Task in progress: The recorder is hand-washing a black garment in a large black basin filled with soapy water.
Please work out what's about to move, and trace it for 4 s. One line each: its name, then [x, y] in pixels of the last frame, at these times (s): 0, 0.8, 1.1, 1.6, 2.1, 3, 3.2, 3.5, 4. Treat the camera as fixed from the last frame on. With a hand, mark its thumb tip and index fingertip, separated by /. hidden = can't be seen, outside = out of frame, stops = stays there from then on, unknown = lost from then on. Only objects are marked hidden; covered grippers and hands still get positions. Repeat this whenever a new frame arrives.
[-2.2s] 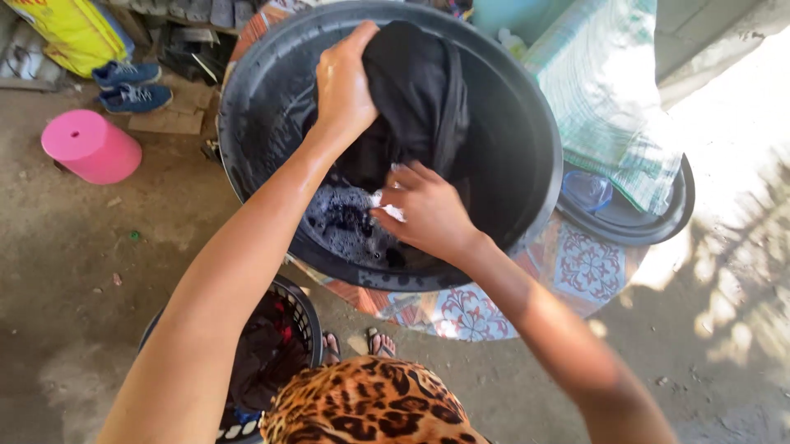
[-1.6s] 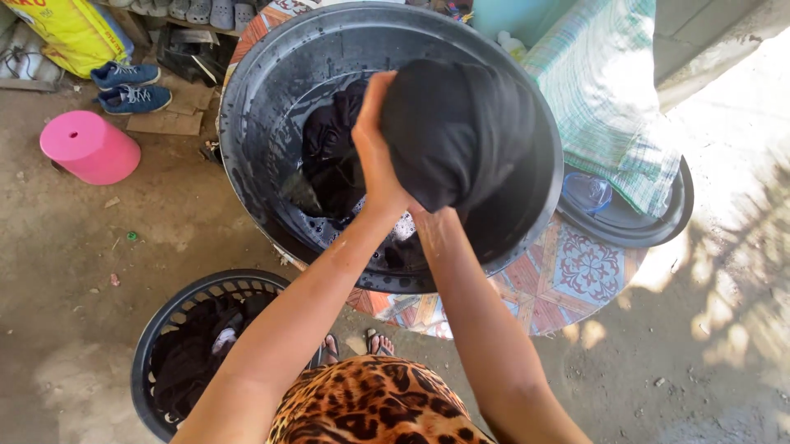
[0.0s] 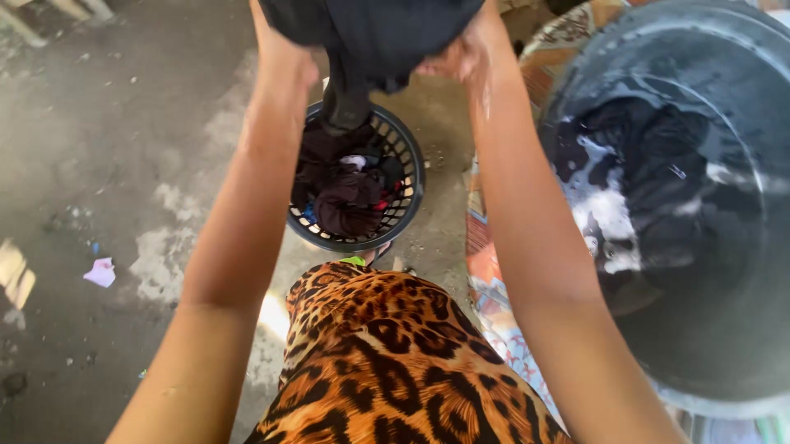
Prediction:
dark gray-black garment: [368, 43] [373, 166] stops
black drawstring shorts with white logo: [642, 173] [642, 173] [642, 173] [644, 172] [643, 169] [767, 217] [758, 212] [702, 210] [623, 225]
left hand: outside [385, 129]/[349, 82] [530, 95]/[558, 61] [644, 183]/[652, 156] [637, 188]/[632, 175] [635, 231]/[680, 143] [650, 136]/[666, 124] [730, 92]/[757, 90] [557, 188]/[576, 192]
right hand: outside/[423, 1] [384, 144]/[408, 112] [512, 133]/[554, 78] [632, 249]/[708, 247] [640, 232]/[651, 242] outside outside outside [732, 269]/[728, 272]

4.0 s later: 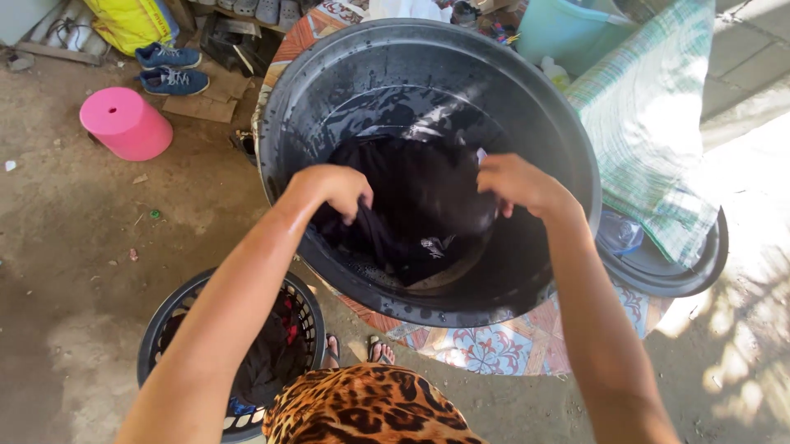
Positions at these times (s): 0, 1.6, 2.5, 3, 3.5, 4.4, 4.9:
black drawstring shorts with white logo: [413, 197] [486, 77] [433, 104] [470, 140] [482, 136] [474, 125] [493, 136]
left hand: [347, 220]/[366, 207] [473, 182]/[400, 121] [411, 46]/[427, 34] [416, 166]/[414, 76] [452, 181]/[465, 170] [419, 128]/[429, 49] [436, 203]/[428, 165]
right hand: [483, 170]/[485, 172] outside [483, 131]/[353, 134] [506, 87]/[470, 79] [520, 104]/[471, 74] [506, 81]/[478, 79] [447, 116]/[436, 120]

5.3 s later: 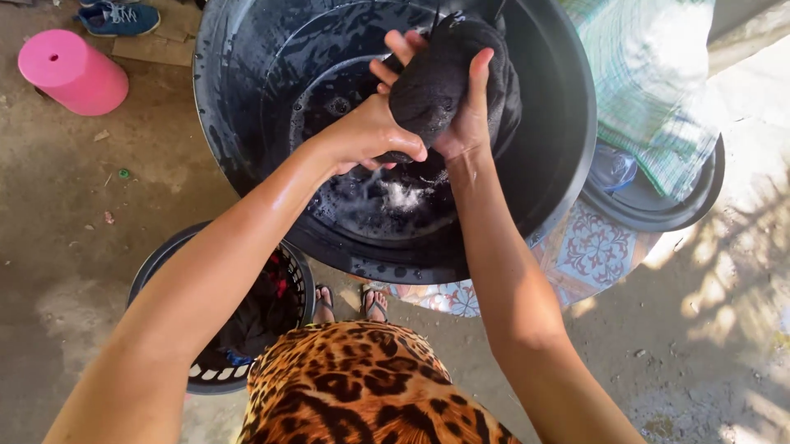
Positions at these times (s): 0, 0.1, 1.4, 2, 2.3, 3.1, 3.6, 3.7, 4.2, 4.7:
black drawstring shorts with white logo: [451, 89] [452, 94] [484, 109] [474, 97] [433, 70] [426, 72] [425, 60] [430, 74] [434, 93] [429, 104]
left hand: [425, 154]/[415, 141] [416, 154]/[411, 149] [413, 191]/[428, 140] [406, 197]/[421, 150] [494, 143]/[415, 37] [384, 68]/[376, 1] [421, 73]/[394, 42] [419, 72]/[399, 30] [407, 78]/[427, 90] [405, 81]/[420, 92]
right hand: [495, 52]/[412, 30] [490, 47]/[393, 14] [418, 106]/[406, 104] [442, 58]/[414, 68] outside/[392, 4] [473, 184]/[495, 88] [497, 17]/outside [504, 11]/outside [509, 2]/outside [495, 19]/outside

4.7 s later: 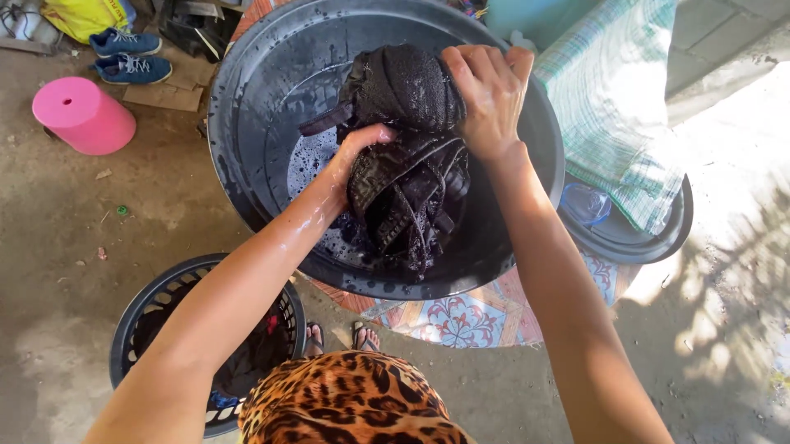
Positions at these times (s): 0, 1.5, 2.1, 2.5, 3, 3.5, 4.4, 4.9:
black drawstring shorts with white logo: [405, 150] [409, 94] [453, 149] [430, 150] [404, 155] [410, 145] [445, 159] [431, 142]
left hand: [383, 130]/[398, 139] [391, 57]/[384, 41] [437, 110]/[435, 118] [413, 148]/[403, 120] [373, 98]/[396, 105] [362, 88]/[397, 86] [464, 105]/[420, 111] [448, 79]/[401, 89]
right hand: [459, 81]/[446, 53] [453, 97]/[469, 82] [342, 207]/[357, 164] [333, 206]/[310, 189] [463, 134]/[481, 119] [450, 143]/[471, 124] [344, 195]/[339, 184] [342, 180]/[347, 161]

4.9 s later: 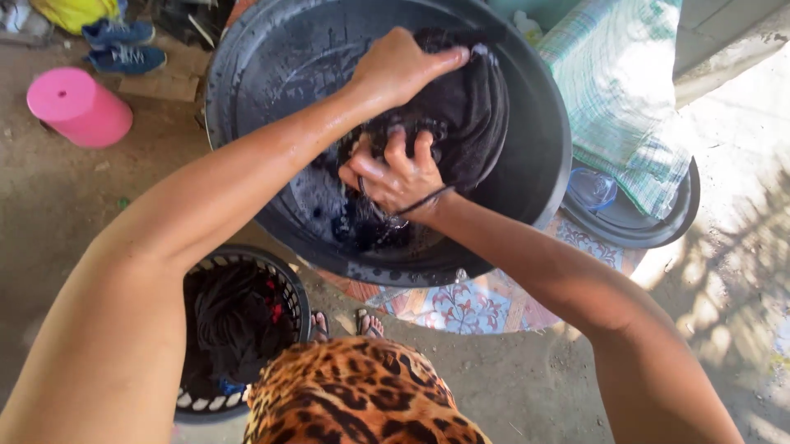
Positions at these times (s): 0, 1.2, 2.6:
black drawstring shorts with white logo: [444, 123] [439, 101] [460, 93]
left hand: [462, 56]/[411, 68] [441, 42]/[420, 54] [361, 46]/[390, 19]
right hand: [353, 165]/[358, 145] [370, 166]/[360, 151] [556, 79]/[524, 50]

